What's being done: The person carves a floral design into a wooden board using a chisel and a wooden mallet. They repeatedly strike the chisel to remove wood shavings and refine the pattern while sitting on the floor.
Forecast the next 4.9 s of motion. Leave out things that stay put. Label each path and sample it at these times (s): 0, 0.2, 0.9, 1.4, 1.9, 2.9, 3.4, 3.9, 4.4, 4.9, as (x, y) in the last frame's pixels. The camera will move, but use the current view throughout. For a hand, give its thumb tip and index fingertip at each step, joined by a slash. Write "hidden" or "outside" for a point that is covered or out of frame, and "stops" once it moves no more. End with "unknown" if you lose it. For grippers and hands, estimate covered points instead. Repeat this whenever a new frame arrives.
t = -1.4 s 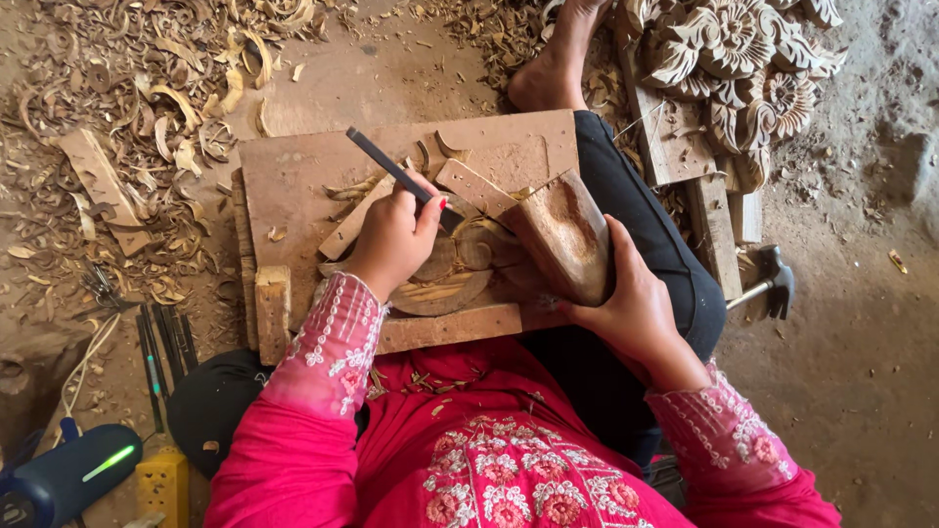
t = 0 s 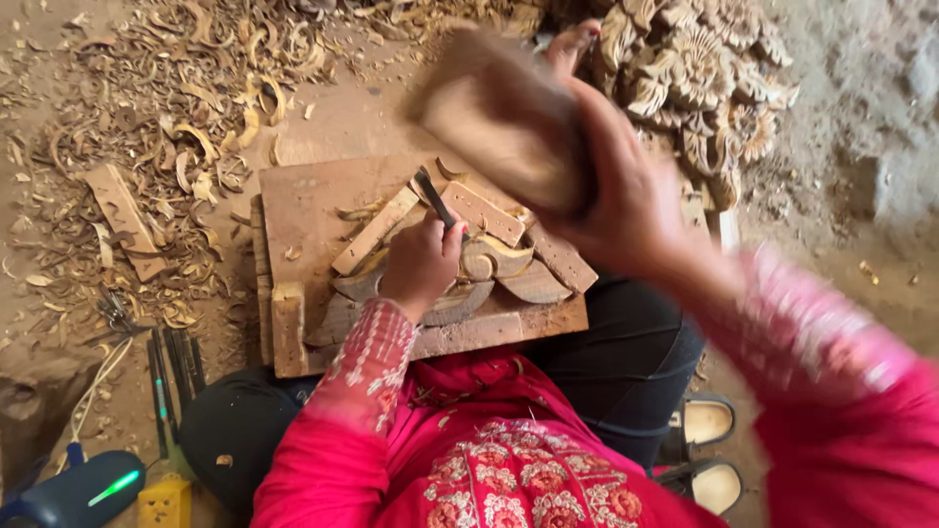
dark metal chisel: (439, 205) (446, 212) (381, 248) (393, 232) (429, 209) (584, 311) (540, 231) (520, 196) (518, 199) (538, 273)
wooden mallet: (502, 125) (554, 256) (557, 261) (556, 258) (664, 106) (714, 291) (730, 282) (646, 130) (625, 133) (618, 226)
left hand: (459, 221)/(453, 213) (456, 228)/(453, 222) (418, 243)/(407, 237) (427, 229)/(412, 230) (446, 221)/(432, 220) (573, 317)/(568, 306) (574, 226)/(558, 239) (543, 167)/(540, 199) (543, 166)/(539, 194) (557, 280)/(544, 275)
right hand: (545, 215)/(571, 98) (568, 317)/(594, 216) (566, 327)/(603, 233) (563, 321)/(601, 227) (580, 180)/(679, 58) (683, 340)/(770, 276) (698, 334)/(788, 277) (656, 197)/(734, 109) (635, 195)/(711, 90) (622, 294)/(665, 207)

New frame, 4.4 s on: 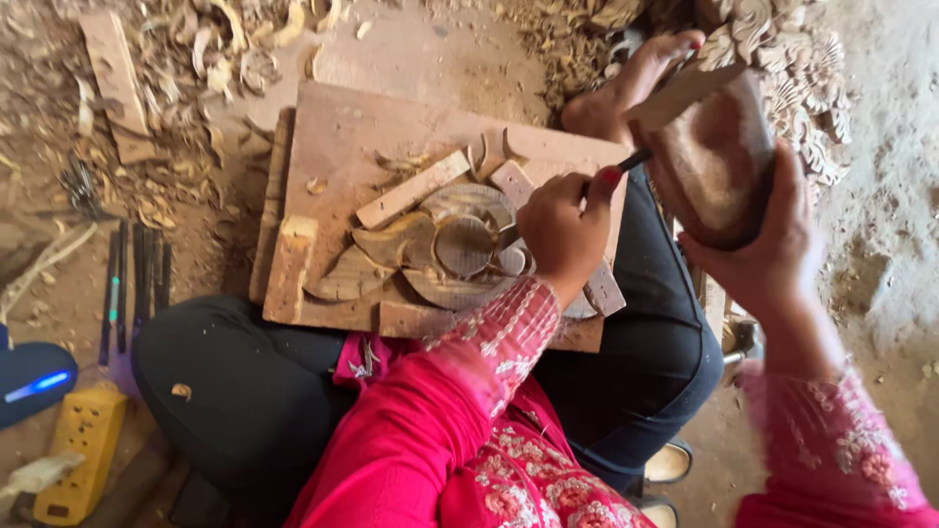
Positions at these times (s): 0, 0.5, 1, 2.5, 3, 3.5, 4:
dark metal chisel: (575, 195) (583, 280) (479, 189) (487, 217) (474, 185) (476, 202) (344, 172)
wooden mallet: (710, 158) (660, 250) (594, 275) (635, 193) (666, 267) (618, 169) (746, 358)
left hand: (616, 168)/(596, 196) (602, 293)/(588, 284) (495, 216)/(496, 205) (481, 200)/(493, 208) (474, 202)/(482, 196) (474, 187)/(478, 182) (415, 182)/(396, 179)
right hand: (696, 226)/(821, 141) (643, 320)/(714, 245) (597, 348)/(644, 261) (652, 250)/(740, 190) (643, 335)/(734, 269) (643, 237)/(722, 168) (700, 401)/(799, 365)

